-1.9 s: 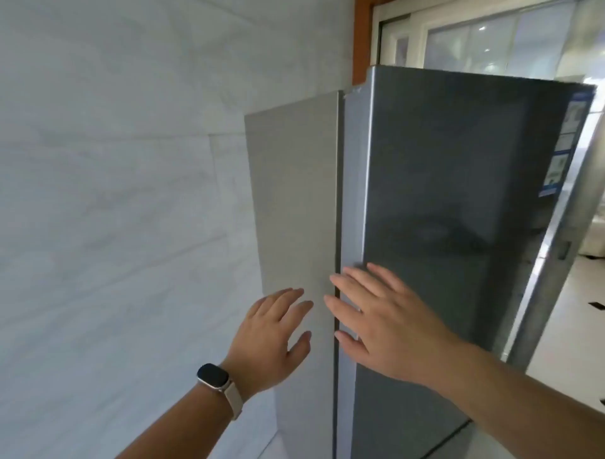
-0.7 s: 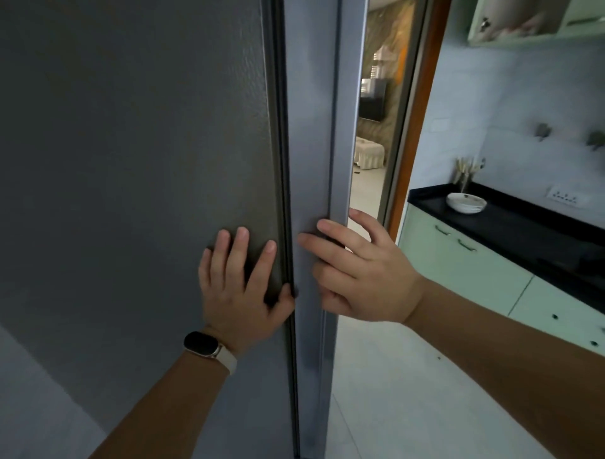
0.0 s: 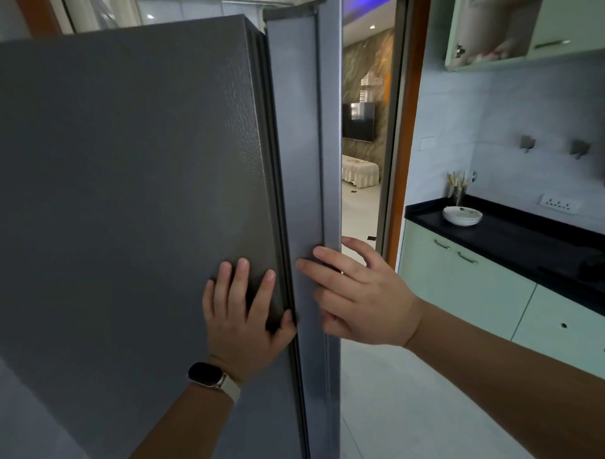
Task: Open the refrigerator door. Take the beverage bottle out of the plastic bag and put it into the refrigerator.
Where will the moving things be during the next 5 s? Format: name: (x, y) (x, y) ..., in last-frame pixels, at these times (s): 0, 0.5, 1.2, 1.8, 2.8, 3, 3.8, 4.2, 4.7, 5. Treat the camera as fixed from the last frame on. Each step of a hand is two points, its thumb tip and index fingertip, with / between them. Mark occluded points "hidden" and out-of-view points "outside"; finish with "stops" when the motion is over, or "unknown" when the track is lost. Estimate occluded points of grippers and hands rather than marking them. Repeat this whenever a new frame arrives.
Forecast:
gray upper refrigerator door: (317, 241) (359, 242) (392, 233) (435, 208) (438, 193) (428, 191) (397, 182) (392, 181) (386, 178) (386, 180)
left hand: (288, 302)/(268, 267) (287, 303)/(267, 268) (352, 307)/(355, 279) (439, 310)/(437, 275) (453, 264)/(445, 236) (450, 256)/(443, 232) (439, 241)/(443, 216) (434, 235)/(436, 210) (437, 225)/(433, 205) (445, 229)/(448, 210)
right hand: (319, 301)/(318, 287) (373, 299)/(370, 286) (434, 292)/(436, 272) (511, 263)/(525, 228) (500, 266)/(489, 242) (487, 259)/(479, 235) (470, 225)/(472, 212) (462, 215)/(462, 203) (458, 207)/(453, 196) (460, 213)/(457, 198)

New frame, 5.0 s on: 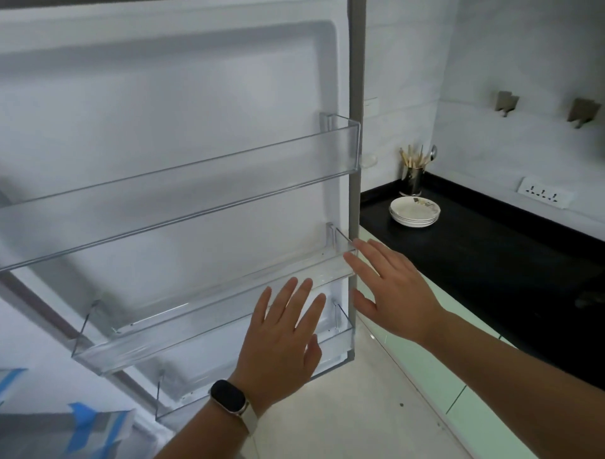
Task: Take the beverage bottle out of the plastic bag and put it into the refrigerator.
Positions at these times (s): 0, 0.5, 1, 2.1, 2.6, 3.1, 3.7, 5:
gray upper refrigerator door: (194, 237) (208, 236) (208, 236) hidden hidden hidden hidden hidden
left hand: (313, 336)/(318, 296) (347, 360)/(354, 321) outside/(443, 435) unknown
right hand: (350, 293)/(349, 257) (409, 344)/(420, 311) outside unknown

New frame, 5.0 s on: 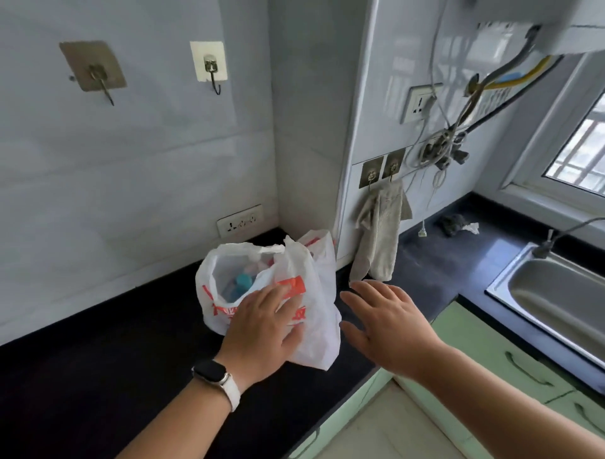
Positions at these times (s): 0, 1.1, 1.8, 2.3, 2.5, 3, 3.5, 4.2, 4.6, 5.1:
white plastic bag with red print: (274, 295) (268, 303) (279, 317) (278, 325) stops
clear water bottle with red cap: hidden hidden (281, 296) (281, 296) (281, 296) (281, 296) (281, 296) (282, 301) (284, 309) (295, 305)
left hand: (301, 324)/(297, 297) (223, 285)/(221, 263) (233, 337)/(227, 320) (234, 332)/(232, 324) (235, 337)/(233, 331) (233, 340)/(232, 334) (239, 322)/(227, 311) (258, 321)/(246, 284) (255, 325)/(245, 289) (267, 327)/(253, 295)
right hand: (342, 324)/(345, 300) (299, 279)/(298, 250) (313, 300)/(317, 302) (321, 310)/(322, 309) (318, 314)/(318, 315) (317, 320)/(316, 319) (313, 299)/(314, 289) (274, 318)/(281, 290) (271, 329)/(278, 297) (275, 322)/(283, 305)

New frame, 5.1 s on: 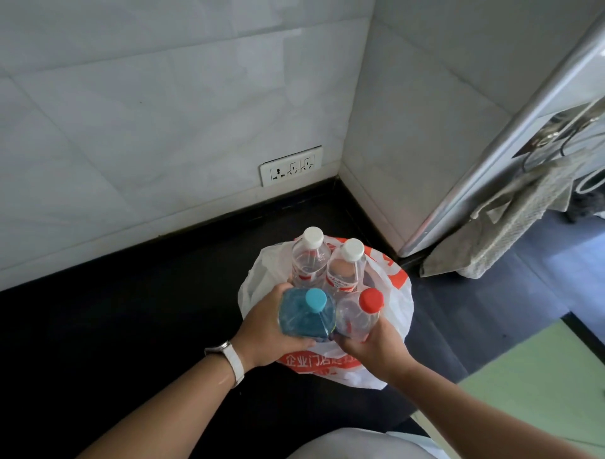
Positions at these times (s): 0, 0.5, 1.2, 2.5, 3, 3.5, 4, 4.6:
blue beverage bottle: (305, 314) (331, 367) outside hidden hidden hidden hidden hidden
clear water bottle with red cap: (358, 315) (387, 299) (387, 312) hidden hidden hidden hidden hidden
left hand: (319, 342)/(303, 289) (331, 342)/(299, 285) (363, 395)/(294, 370) unknown
right hand: (329, 336)/(341, 306) (347, 326)/(361, 288) (386, 353)/(361, 295) unknown

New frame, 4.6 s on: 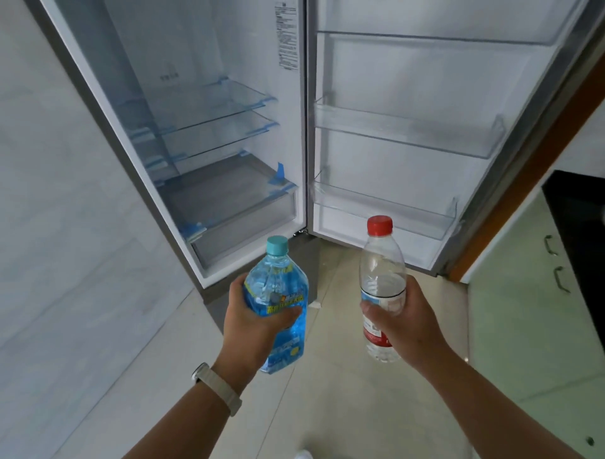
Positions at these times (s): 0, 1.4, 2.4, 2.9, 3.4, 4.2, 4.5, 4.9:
blue beverage bottle: (277, 306) (210, 141) (146, 77) (145, 72) (145, 78) (134, 69) stops
clear water bottle with red cap: (383, 292) (267, 104) (190, 58) (181, 60) (179, 61) (163, 55) stops
left hand: (297, 313)/(263, 277) (231, 135)/(195, 118) (166, 69)/(134, 53) (164, 66)/(135, 50) (173, 89)/(139, 70) (162, 80)/(129, 71) (162, 78)/(123, 69) (162, 77)/(122, 69)
right hand: (362, 304)/(381, 283) (255, 126)/(262, 113) (184, 77)/(191, 63) (176, 85)/(183, 68) (174, 89)/(184, 80) (160, 81)/(171, 76) (158, 80)/(167, 72) (163, 81)/(167, 70)

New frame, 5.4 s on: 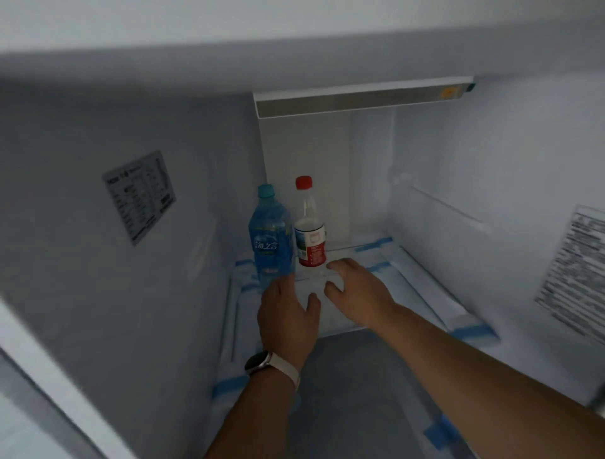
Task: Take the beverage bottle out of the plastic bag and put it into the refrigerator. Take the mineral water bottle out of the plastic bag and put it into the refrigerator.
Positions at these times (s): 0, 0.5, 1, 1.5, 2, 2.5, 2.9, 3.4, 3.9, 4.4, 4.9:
left hand: (313, 294)/(295, 277) (327, 388)/(315, 356) outside/(335, 450) outside unknown
right hand: (325, 282)/(326, 261) (348, 375)/(346, 341) outside/(381, 442) outside unknown

